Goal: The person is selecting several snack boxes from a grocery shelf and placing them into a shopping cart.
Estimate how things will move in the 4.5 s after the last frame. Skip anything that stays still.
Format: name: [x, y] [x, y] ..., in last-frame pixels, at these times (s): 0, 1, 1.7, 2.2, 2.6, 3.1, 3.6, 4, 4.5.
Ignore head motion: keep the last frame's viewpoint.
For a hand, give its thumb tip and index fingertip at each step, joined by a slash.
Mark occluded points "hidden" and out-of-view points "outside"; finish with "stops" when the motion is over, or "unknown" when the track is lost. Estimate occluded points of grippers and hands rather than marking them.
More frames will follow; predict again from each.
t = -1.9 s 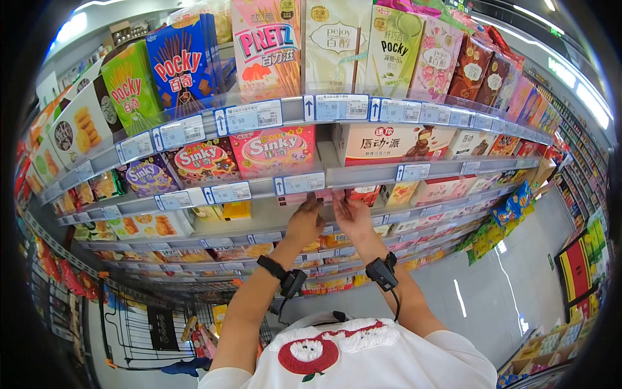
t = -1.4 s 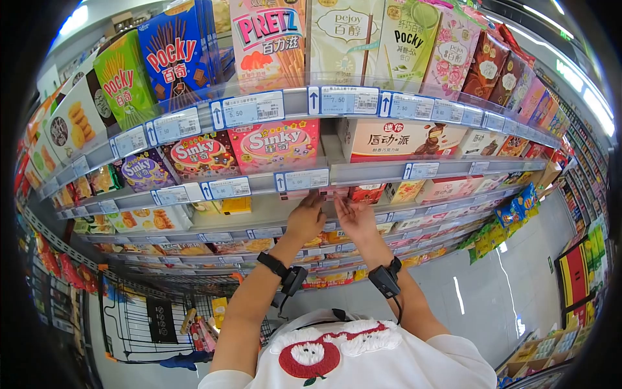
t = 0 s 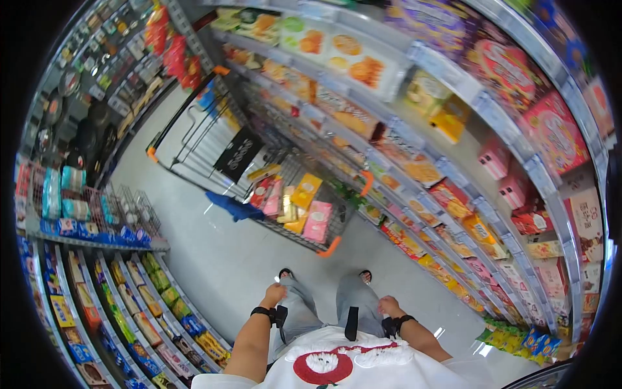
yellow Pejoy snack box: [306, 191] [306, 191] [306, 191] [308, 190] [308, 188] [288, 172] [269, 252] [275, 258] [311, 188]
left hand: [284, 286]/[285, 289] [230, 162]/[236, 164] [254, 170]/[259, 174] [270, 184]/[272, 189] [272, 189]/[274, 192] [280, 168]/[287, 177] [256, 236]/[282, 255] [266, 220]/[297, 259] [295, 157]/[329, 181]
right hand: [379, 302]/[378, 302] [294, 186]/[290, 190] [284, 187]/[286, 191] [292, 196]/[312, 196] [289, 194]/[312, 198] [273, 184]/[275, 184] [257, 292]/[266, 277] [268, 294]/[259, 281] [305, 219]/[307, 209]

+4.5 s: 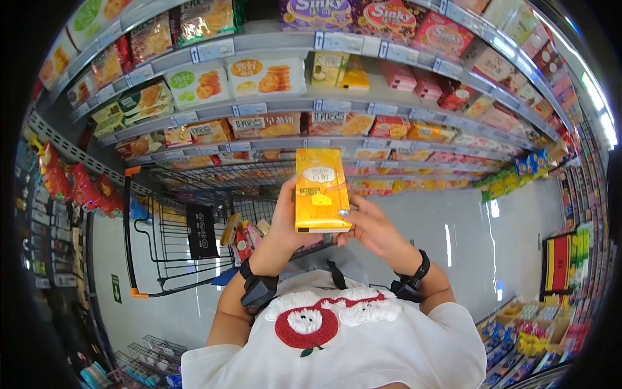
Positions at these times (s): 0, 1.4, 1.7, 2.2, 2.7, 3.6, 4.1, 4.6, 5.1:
yellow Pejoy snack box: [322, 190] [389, 87] [388, 85] [381, 85] stops
left hand: [298, 176]/[334, 173] [381, 84]/[373, 79] [379, 79]/[371, 76] [370, 79]/[364, 76] [378, 82]/[369, 78] [380, 92]/[375, 74] stops
right hand: [347, 208]/[336, 204] [410, 90]/[407, 76] [409, 95]/[406, 74] [404, 94]/[404, 75] [402, 92]/[402, 78] [401, 91]/[399, 81] stops

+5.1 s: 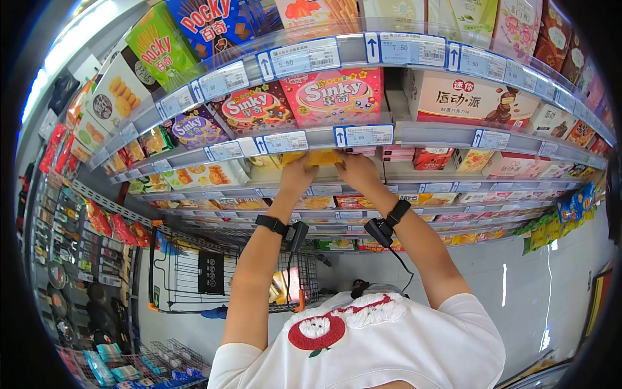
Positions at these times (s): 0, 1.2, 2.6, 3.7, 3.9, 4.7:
left hand: [317, 169]/[310, 153] [316, 168]/[305, 150] [243, 283]/[245, 286] [269, 280]/[265, 291] [273, 285]/[277, 296] [269, 293]/[272, 292]
right hand: [340, 166]/[338, 152] [359, 155]/[357, 144] [263, 264]/[263, 263] [285, 294]/[288, 295] stops

